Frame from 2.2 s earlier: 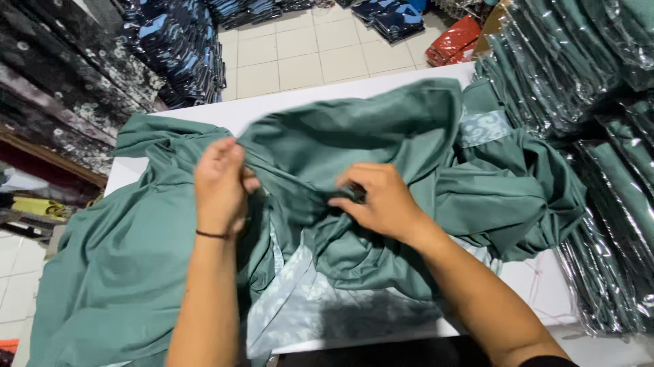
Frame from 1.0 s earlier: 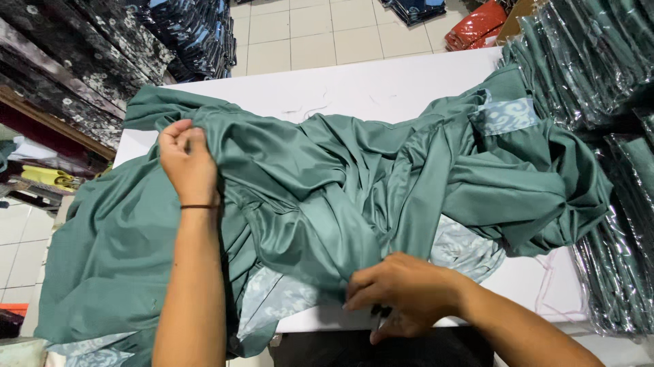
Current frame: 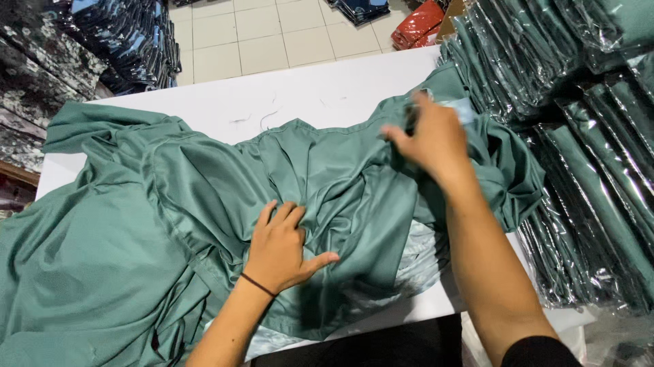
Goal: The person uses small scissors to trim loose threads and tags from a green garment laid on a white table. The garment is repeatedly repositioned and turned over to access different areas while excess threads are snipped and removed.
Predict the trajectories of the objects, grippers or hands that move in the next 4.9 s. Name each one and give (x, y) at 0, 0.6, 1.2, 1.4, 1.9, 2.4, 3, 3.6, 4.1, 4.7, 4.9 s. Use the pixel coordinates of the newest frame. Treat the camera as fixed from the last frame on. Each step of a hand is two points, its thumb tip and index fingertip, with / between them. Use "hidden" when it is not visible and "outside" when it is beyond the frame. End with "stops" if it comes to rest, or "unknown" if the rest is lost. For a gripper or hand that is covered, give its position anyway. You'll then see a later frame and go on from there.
green garment with pale blue patterned trim: (353, 209) (353, 201) (353, 195) (342, 191) (329, 171) (331, 177) (337, 170) (334, 175) stops
small black thread scissors: (412, 118) (391, 106) (365, 90) (330, 104) (329, 99) (325, 97) (331, 118) (318, 116) (322, 111) (328, 97) (330, 118)
left hand: (336, 256)/(296, 242) (191, 191)/(201, 182) (281, 117)/(245, 73) (267, 132)/(240, 97) (295, 110)/(278, 93) (290, 110)/(288, 109) (256, 102)/(259, 109) (260, 107)/(259, 110) (291, 113)/(279, 116) (283, 109)/(290, 117) (281, 110)/(287, 117)
right hand: (387, 132)/(403, 120) (434, 143)/(467, 103) (339, 94)/(336, 102) (309, 101)/(314, 114) (303, 91)/(321, 109) (302, 103)/(291, 73) (310, 123)/(306, 124) (286, 142)/(286, 118) (292, 112)/(294, 116) (313, 103)/(309, 83) (311, 126)/(303, 114)

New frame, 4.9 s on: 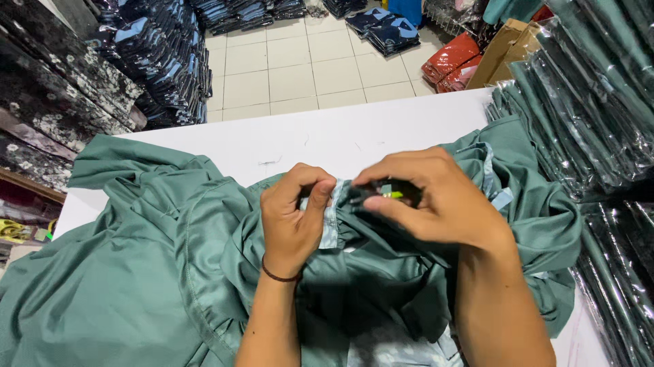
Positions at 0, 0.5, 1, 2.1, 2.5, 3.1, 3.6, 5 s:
small black thread scissors: (386, 193) (368, 198) (372, 186) (377, 160) (391, 150) (384, 149) (380, 151) (378, 176)
left hand: (327, 180)/(332, 185) (333, 176)/(336, 180) (311, 167)/(320, 174) (307, 172)/(287, 147) (352, 176)/(348, 166) (344, 176)/(342, 173) (342, 176)/(339, 177) (340, 169)/(342, 176)
right hand: (363, 201)/(352, 184) (347, 207)/(344, 201) (356, 194)/(352, 185) (354, 166)/(354, 159) (360, 153)/(359, 148) (357, 158)/(359, 151) (353, 163)/(356, 153) (358, 185)/(359, 177)

